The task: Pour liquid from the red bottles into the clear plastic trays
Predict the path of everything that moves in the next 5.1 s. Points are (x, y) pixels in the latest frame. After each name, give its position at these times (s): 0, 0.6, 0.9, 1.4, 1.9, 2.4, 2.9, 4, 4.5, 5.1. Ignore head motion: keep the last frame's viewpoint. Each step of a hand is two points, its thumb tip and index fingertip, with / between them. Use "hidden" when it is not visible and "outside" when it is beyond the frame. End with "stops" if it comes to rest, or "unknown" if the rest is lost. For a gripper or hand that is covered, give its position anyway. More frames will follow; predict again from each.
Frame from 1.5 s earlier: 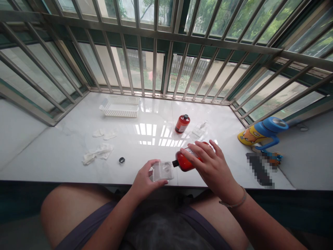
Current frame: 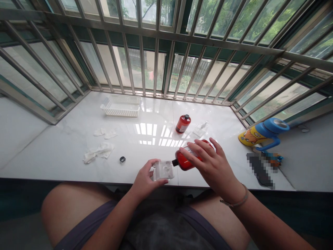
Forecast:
red bottle: (191, 156) (191, 155) (191, 155) (190, 153) (189, 153) (188, 152) (186, 151) (182, 151) (181, 152) (180, 154)
right hand: (196, 156)/(181, 150) (194, 156)/(180, 150) (193, 156)/(179, 150) (192, 155)/(179, 150) (191, 154)/(177, 150) (190, 153)/(176, 150) (189, 153)/(174, 150) (181, 156)/(168, 154) (179, 156)/(167, 155) (184, 155)/(168, 152)

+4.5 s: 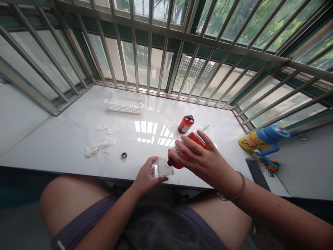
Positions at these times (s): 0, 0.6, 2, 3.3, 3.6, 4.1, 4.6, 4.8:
red bottle: (186, 151) (184, 153) (181, 156) (184, 156) stops
clear square plastic container: (164, 167) (164, 167) (159, 161) stops
small black bottle cap: (124, 155) (124, 155) (124, 155) (122, 154) (122, 154) (168, 174) (189, 155) (188, 152)
left hand: (167, 178)/(160, 160) (167, 178)/(160, 159) (156, 169)/(150, 152) (124, 154)/(124, 148) (124, 155)/(124, 148) (167, 171)/(160, 161) (183, 169)/(177, 149) (187, 166)/(183, 143)
right hand: (184, 155)/(172, 153) (188, 154)/(173, 150) (176, 163)/(183, 148) (191, 173)/(201, 157) (190, 173)/(196, 159) (175, 180)/(178, 166) (191, 157)/(188, 151) (189, 154)/(188, 146)

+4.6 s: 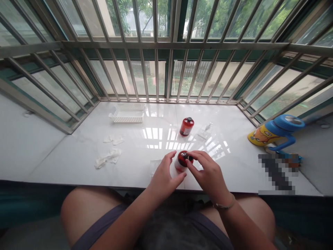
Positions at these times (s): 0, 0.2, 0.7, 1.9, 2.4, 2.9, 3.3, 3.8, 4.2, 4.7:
red bottle: (183, 160) (185, 159) (185, 159) (185, 159) (199, 159) (207, 158) stops
clear square plastic container: (155, 167) (155, 167) (155, 167) (155, 167) (155, 167) (155, 167) (155, 167) (155, 167) (158, 168) (172, 173)
small black bottle cap: (189, 158) (189, 155) (188, 156) (188, 156) (205, 154) (214, 153) stops
white pump cap: (116, 153) (116, 153) (116, 153) (116, 153) (116, 153) (116, 153) (143, 157) (156, 162) (157, 165) (172, 168)
left hand: (185, 174)/(177, 153) (190, 170)/(184, 147) (189, 167)/(184, 147) (189, 167)/(183, 148) (136, 157)/(137, 150) (119, 154)/(119, 150) (145, 161)/(140, 151) (155, 166)/(153, 157) (161, 175)/(157, 157) (172, 177)/(172, 163)
right hand: (190, 160)/(186, 154) (189, 158)/(187, 150) (190, 162)/(202, 150) (185, 165)/(195, 148) (196, 161)/(209, 146) (205, 160)/(219, 146) (205, 159)/(218, 147) (204, 159)/(217, 147) (205, 164)/(218, 154) (173, 176)/(179, 162)

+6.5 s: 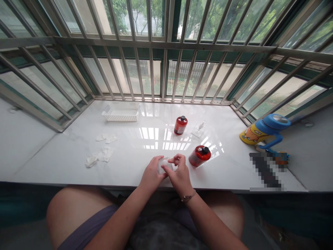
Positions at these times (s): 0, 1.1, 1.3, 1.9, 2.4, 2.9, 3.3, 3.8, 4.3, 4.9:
red bottle: (199, 156) (206, 143) (207, 142) (209, 142) (209, 142) (209, 142) (209, 142) (209, 142) (209, 142) (202, 133)
red bottle: (181, 125) (181, 125) (181, 124) (151, 131) (132, 142) (132, 146) stops
clear square plastic container: (164, 167) (180, 143) (180, 143) (180, 143) (180, 143) (180, 143) (180, 143) (179, 137) (179, 129) (179, 129)
clear square plastic container: (197, 133) (197, 133) (197, 133) (197, 133) (197, 116) (181, 167) (180, 161) (175, 160) (171, 158) (171, 158)
small black bottle cap: (206, 150) (212, 139) (213, 137) (216, 136) (216, 136) (216, 136) (216, 136) (216, 136) (216, 136) (207, 126)
small black bottle cap: (183, 118) (183, 118) (182, 117) (149, 124) (128, 136) (128, 140) stops
white pump cap: (165, 162) (181, 138) (181, 138) (181, 138) (181, 138) (181, 138) (181, 138) (181, 130) (181, 124) (181, 124)
white pump cap: (201, 126) (201, 126) (201, 126) (201, 126) (200, 109) (181, 156) (181, 154) (177, 154) (172, 154) (172, 154)
left hand: (166, 170)/(165, 158) (180, 126)/(171, 119) (189, 125)/(181, 113) (155, 130)/(151, 123) (136, 142)/(132, 133) (136, 146)/(131, 137) stops
right hand: (165, 165)/(174, 158) (203, 144)/(212, 133) (203, 143)/(213, 131) (203, 122)/(205, 118) (199, 112)/(199, 109) (181, 156)/(180, 155) (180, 157)/(179, 151) (180, 135)/(179, 130) (176, 158)/(176, 146) (197, 134)/(211, 127)

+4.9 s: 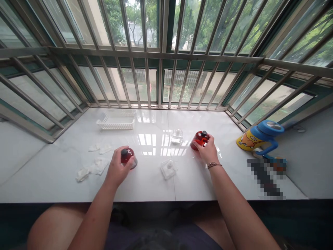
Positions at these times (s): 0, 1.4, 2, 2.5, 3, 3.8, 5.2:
red bottle: (129, 158) (136, 162) stops
small black bottle cap: (124, 153) (132, 158) stops
left hand: (132, 156)/(128, 148) (137, 158)/(135, 155) (136, 157)/(135, 154) (136, 157)/(136, 155) (137, 157)/(136, 152) (134, 160)/(134, 154) (136, 159)/(132, 153)
right hand: (195, 142)/(208, 134) (164, 174)/(168, 158) stops

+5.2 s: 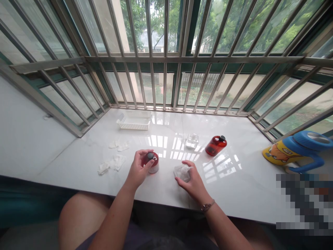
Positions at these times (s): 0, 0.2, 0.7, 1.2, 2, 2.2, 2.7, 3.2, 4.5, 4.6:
clear square plastic container: (182, 173) (182, 173) (182, 172) (183, 172) (180, 178) (180, 184) (179, 184) stops
small black bottle cap: (150, 156) (149, 156) (137, 149) (133, 164) stops
white pump cap: (185, 169) (184, 170) (184, 169) (185, 169) (181, 175) (180, 179) (179, 179) (178, 178) (173, 173) (172, 173)
left hand: (152, 159)/(148, 153) (152, 159)/(150, 154) (139, 153)/(137, 148) (134, 164)/(139, 155) (176, 186)/(180, 171) (179, 184)/(184, 176) (177, 186)/(183, 180) (183, 195)/(178, 177) (175, 179)/(173, 172) (175, 180)/(173, 173)
right hand: (178, 177)/(183, 163) (178, 177)/(183, 163) (178, 177)/(183, 163) (178, 177)/(183, 163) (175, 184)/(180, 167) (173, 189)/(179, 170) (174, 191)/(179, 171) (170, 191)/(179, 171) stops

